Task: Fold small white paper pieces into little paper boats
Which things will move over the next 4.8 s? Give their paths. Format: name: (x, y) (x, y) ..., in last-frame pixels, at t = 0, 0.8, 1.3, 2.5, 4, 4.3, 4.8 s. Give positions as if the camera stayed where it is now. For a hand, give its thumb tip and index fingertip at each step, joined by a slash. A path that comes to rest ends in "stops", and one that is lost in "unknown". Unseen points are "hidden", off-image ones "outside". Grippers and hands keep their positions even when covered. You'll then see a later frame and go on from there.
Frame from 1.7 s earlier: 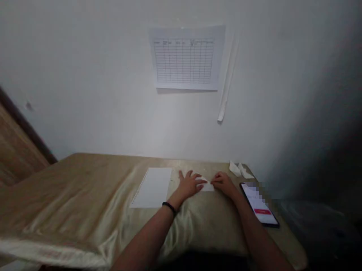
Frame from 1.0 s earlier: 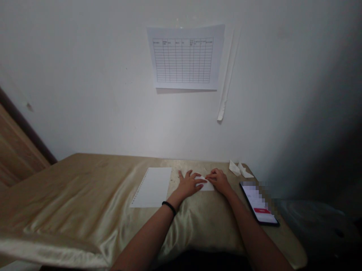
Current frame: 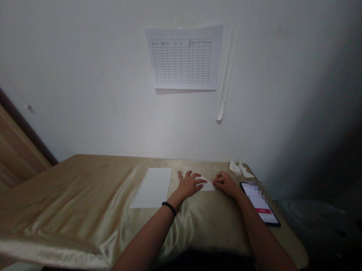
left hand: (203, 186)/(207, 182) (203, 187)/(207, 182) (203, 187)/(207, 182) (203, 186)/(207, 182) (198, 186)/(199, 181) (199, 191)/(201, 184) (201, 192)/(202, 183)
right hand: (215, 183)/(213, 184) (215, 182)/(212, 183) (209, 179)/(208, 179) (214, 183)/(212, 184) (209, 184)/(206, 176) (212, 183)/(205, 181) (206, 189)/(202, 185)

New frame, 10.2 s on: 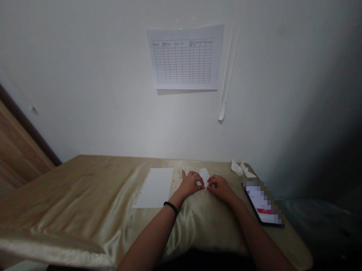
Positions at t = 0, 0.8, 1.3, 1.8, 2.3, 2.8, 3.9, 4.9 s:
left hand: (204, 188)/(203, 186) (205, 187)/(205, 185) (205, 187)/(206, 186) (204, 187)/(206, 186) (201, 185)/(203, 181) (202, 184)/(203, 181) (200, 182)/(203, 181) (200, 182)/(203, 181)

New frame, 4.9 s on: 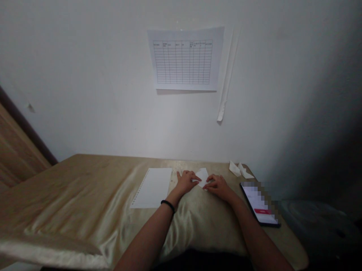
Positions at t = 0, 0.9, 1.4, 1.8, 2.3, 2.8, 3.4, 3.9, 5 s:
right hand: (206, 188)/(204, 188) (210, 185)/(205, 178) (212, 180)/(210, 183) (215, 183)/(210, 177) (215, 184)/(212, 180) (213, 185)/(213, 180) (213, 181)/(213, 184) (213, 180)/(212, 182) (212, 178)/(211, 177)

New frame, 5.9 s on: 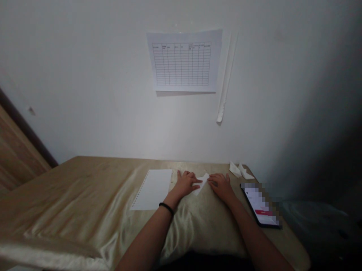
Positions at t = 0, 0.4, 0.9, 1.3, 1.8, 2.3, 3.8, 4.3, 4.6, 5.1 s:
right hand: (211, 182)/(207, 181) (211, 184)/(207, 182) (209, 185)/(206, 185) (207, 188)/(204, 187) (209, 184)/(206, 183) (208, 186)/(206, 185) (215, 178)/(213, 176) (209, 179)/(208, 180) (207, 182)/(206, 184) (207, 182)/(206, 184)

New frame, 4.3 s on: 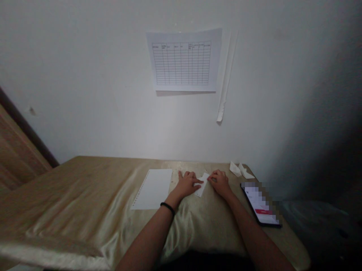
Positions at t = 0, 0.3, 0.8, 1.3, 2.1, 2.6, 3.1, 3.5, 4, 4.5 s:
right hand: (210, 178)/(208, 179) (208, 181)/(207, 183) (207, 181)/(206, 183) (207, 184)/(206, 185) (205, 189)/(204, 189) (203, 192)/(202, 191) stops

